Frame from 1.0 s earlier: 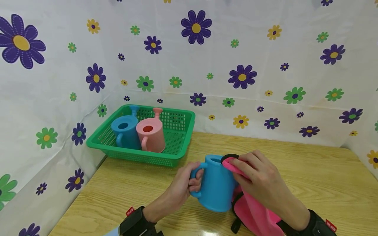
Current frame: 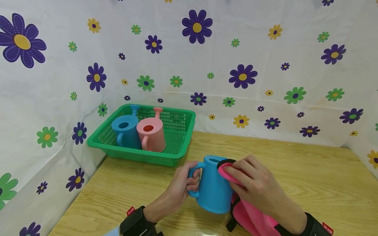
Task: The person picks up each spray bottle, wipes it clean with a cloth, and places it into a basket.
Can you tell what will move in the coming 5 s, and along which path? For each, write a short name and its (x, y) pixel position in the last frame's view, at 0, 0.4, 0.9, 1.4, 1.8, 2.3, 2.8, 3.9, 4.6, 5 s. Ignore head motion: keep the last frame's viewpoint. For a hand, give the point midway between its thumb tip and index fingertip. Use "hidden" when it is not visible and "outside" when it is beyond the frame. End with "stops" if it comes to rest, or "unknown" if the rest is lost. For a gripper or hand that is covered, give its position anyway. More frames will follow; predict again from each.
blue plastic watering can: (215, 186) (214, 182) (212, 174) (208, 168) (208, 168) (209, 174) (212, 185) (213, 188) (212, 185) (208, 179)
pink cloth with black trim: (252, 212) (248, 216) (248, 219) (253, 211) (254, 212) (248, 218) (246, 216) (245, 211) (245, 213) (243, 217)
left hand: (190, 166) (187, 163) (182, 159) (176, 154) (176, 154) (178, 160) (182, 166) (183, 169) (181, 166) (176, 164)
right hand: (216, 174) (212, 180) (209, 193) (208, 201) (208, 200) (210, 191) (216, 181) (220, 172) (218, 176) (214, 188)

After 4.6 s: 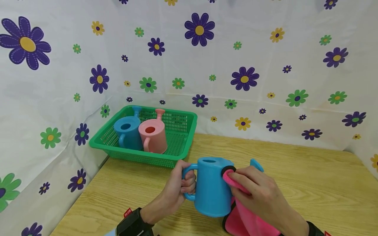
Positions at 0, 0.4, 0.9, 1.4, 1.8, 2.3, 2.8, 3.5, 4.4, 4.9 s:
blue plastic watering can: (214, 187) (210, 180) (205, 174) (204, 174) (208, 178) (212, 184) (214, 186) (211, 180) (212, 183) (212, 183)
pink cloth with black trim: (247, 216) (246, 220) (245, 219) (245, 220) (246, 219) (245, 216) (245, 214) (245, 216) (254, 207) (255, 204)
left hand: (183, 168) (178, 165) (172, 162) (171, 163) (175, 165) (180, 168) (182, 170) (179, 167) stops
right hand: (220, 178) (216, 190) (216, 194) (218, 191) (219, 186) (223, 179) (228, 174) (222, 179) (240, 164) (243, 160)

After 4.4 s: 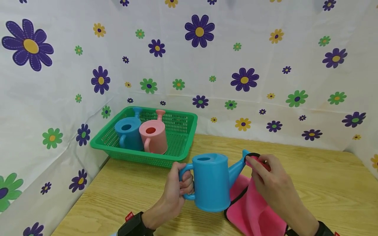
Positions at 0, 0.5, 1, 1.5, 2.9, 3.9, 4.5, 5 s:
blue plastic watering can: (212, 183) (212, 184) (212, 184) (213, 183) (212, 172) (211, 169) (212, 167) (212, 166)
pink cloth with black trim: (254, 206) (255, 204) (254, 205) (249, 211) (248, 211) (248, 213) (256, 206) (259, 204)
right hand: (240, 164) (242, 160) (240, 163) (230, 170) (233, 173) (224, 180) (214, 191) (212, 193)

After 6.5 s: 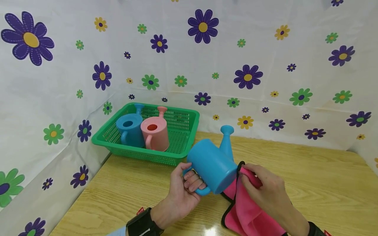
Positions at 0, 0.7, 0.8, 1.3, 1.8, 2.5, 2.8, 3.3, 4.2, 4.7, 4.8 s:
pink cloth with black trim: (249, 208) (249, 210) (249, 210) (249, 212) (253, 210) (262, 201) (262, 201) (258, 207) (249, 209) stops
right hand: (232, 169) (233, 170) (232, 171) (227, 174) (219, 182) (211, 194) (211, 194) (217, 186) (231, 171) (230, 172) (229, 173)

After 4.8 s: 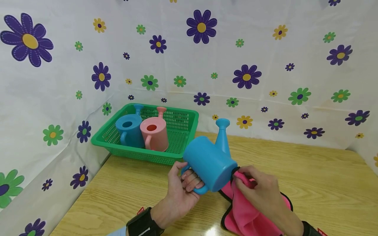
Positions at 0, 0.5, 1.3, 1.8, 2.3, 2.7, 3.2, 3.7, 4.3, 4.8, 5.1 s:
blue plastic watering can: (210, 163) (209, 162) (211, 161) (224, 179) (225, 186) (224, 187) (224, 183) (226, 184) (228, 189) (228, 185) (224, 180)
pink cloth with black trim: (248, 209) (249, 210) (250, 210) (288, 196) (270, 203) (273, 198) (266, 193) (269, 204) (271, 207) (272, 209) (270, 215)
left hand: (180, 168) (179, 167) (183, 161) (197, 182) (198, 185) (198, 186) (197, 187) (198, 188) (199, 192) (198, 189) (195, 187)
right hand: (228, 173) (222, 180) (230, 189) (244, 157) (217, 166) (217, 175) (226, 193) (227, 188) (225, 171) (231, 176) (229, 184)

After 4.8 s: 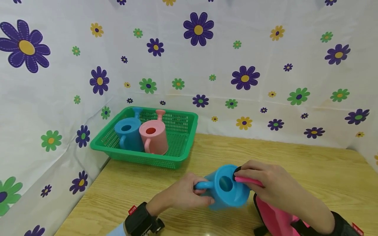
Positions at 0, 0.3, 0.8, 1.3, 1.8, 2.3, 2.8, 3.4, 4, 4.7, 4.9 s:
blue plastic watering can: (227, 187) (223, 183) (221, 178) (221, 176) (222, 178) (223, 185) (219, 179) (241, 209) (241, 212) (240, 212) (237, 210)
pink cloth with black trim: (273, 212) (271, 217) (265, 219) (261, 218) (260, 215) (260, 214) (269, 223) (281, 189) (268, 189) (268, 191) (265, 192)
left hand: (197, 192) (195, 190) (193, 185) (194, 184) (194, 187) (194, 194) (192, 191) (207, 208) (207, 208) (202, 204) (199, 202)
right hand: (231, 178) (229, 186) (222, 191) (225, 188) (231, 179) (231, 174) (239, 194) (233, 166) (215, 182) (218, 193) (221, 199)

